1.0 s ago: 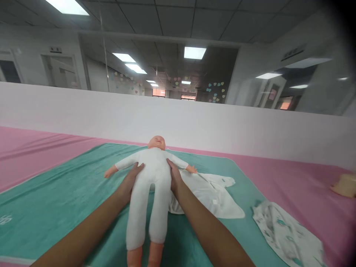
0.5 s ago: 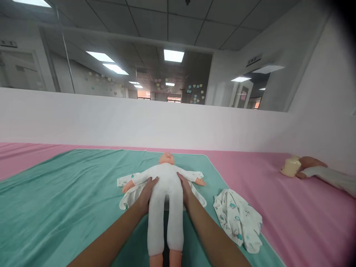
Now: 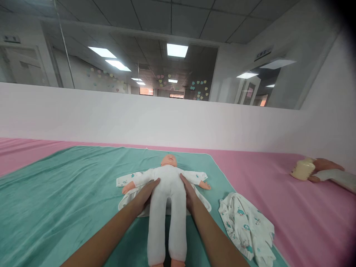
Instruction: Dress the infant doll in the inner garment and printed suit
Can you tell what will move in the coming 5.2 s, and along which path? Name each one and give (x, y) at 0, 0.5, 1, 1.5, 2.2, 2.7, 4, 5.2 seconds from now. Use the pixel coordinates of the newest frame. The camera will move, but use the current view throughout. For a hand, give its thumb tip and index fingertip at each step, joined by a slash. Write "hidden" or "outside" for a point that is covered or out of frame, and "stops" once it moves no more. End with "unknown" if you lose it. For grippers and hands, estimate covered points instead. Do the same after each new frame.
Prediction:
white-bodied infant doll: (168, 185) (167, 189) (167, 193) (174, 192) (178, 194) (176, 192) (171, 183) (165, 187)
printed baby shirt: (165, 192) (165, 192) (142, 199) (151, 197) (151, 196) (151, 194) stops
left hand: (158, 180)/(161, 182) (135, 176)/(138, 176) (134, 177)/(138, 179) (146, 183)/(144, 179) (138, 173)/(137, 177) (142, 173)/(142, 178) (142, 173)/(143, 177) (145, 176)/(143, 172)
right hand: (181, 175)/(172, 179) (178, 171)/(178, 178) (137, 189)/(137, 183) (145, 179)/(147, 177) (150, 178)/(152, 174) (162, 171)/(164, 168) (178, 174)/(178, 176) (165, 168)/(168, 172)

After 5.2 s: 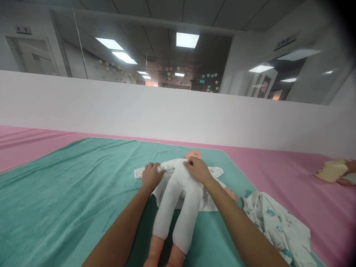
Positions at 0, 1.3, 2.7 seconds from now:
printed baby shirt: (172, 188) (174, 179) (171, 179)
left hand: (163, 169)/(160, 165) (171, 155)/(171, 157) (165, 154)/(166, 157)
right hand: (186, 162)/(188, 166) (165, 160)/(168, 162) (187, 175)/(189, 174)

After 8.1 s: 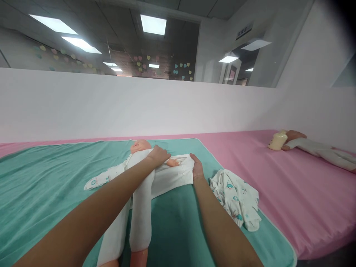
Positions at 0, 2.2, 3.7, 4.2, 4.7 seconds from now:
printed baby shirt: (166, 177) (150, 169) (147, 173) (142, 171) (143, 171)
left hand: (164, 161)/(166, 160) (134, 158)/(138, 161) (141, 167)/(145, 162) (125, 172)/(127, 173) (128, 175)/(124, 186)

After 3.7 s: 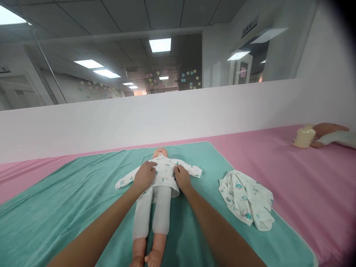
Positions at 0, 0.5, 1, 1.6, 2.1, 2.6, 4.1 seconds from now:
white-bodied infant doll: (158, 182) (156, 181) (158, 179) (157, 181) (156, 181) (158, 179) (118, 208)
printed baby shirt: (161, 174) (156, 173) (158, 173) (156, 173) (156, 171) (157, 170) (118, 199)
printed baby pants: (247, 198) (247, 198) (247, 198) (247, 198) (247, 198) (247, 198) (214, 228)
left hand: (155, 169)/(158, 165) (143, 173)/(145, 175) (146, 176)/(143, 186) (137, 173)/(135, 183) (149, 180)/(149, 171) (145, 180)/(146, 177) outside/(159, 232)
right hand: (175, 167)/(176, 172) (166, 170)/(167, 167) (170, 167)/(171, 166) (176, 171)/(182, 175) (159, 178)/(162, 170) (174, 174)/(166, 170) (205, 205)/(198, 196)

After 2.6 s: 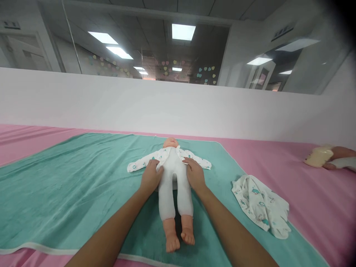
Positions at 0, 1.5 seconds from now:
white-bodied infant doll: (174, 169) (169, 190)
printed baby shirt: (172, 159) (169, 181)
printed baby pants: (261, 204) (260, 229)
left hand: (160, 167)/(161, 165) outside/(223, 224)
right hand: (190, 167)/(182, 162) (266, 205)/(250, 194)

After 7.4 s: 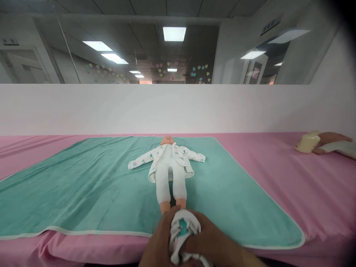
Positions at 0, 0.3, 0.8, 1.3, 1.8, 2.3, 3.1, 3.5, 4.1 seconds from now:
printed baby pants: (184, 236) (180, 227) (184, 221) (188, 215) (177, 207) (176, 197) (177, 190) (183, 187) (170, 192)
left hand: (192, 258)/(182, 208) (166, 211)/(172, 210) (173, 217)/(180, 204) (180, 195)/(178, 189) (167, 174)/(166, 172) (164, 167)/(165, 172) (168, 167)/(174, 165) (176, 175)/(172, 175) (167, 179)/(164, 177)
right hand: (181, 249)/(170, 222) (182, 215)/(175, 200) (186, 210)/(185, 205) (195, 198)/(184, 188) (193, 188)/(193, 184) (191, 175)/(192, 175) (180, 172)/(180, 169) (192, 163)/(192, 162) (182, 167)/(180, 169)

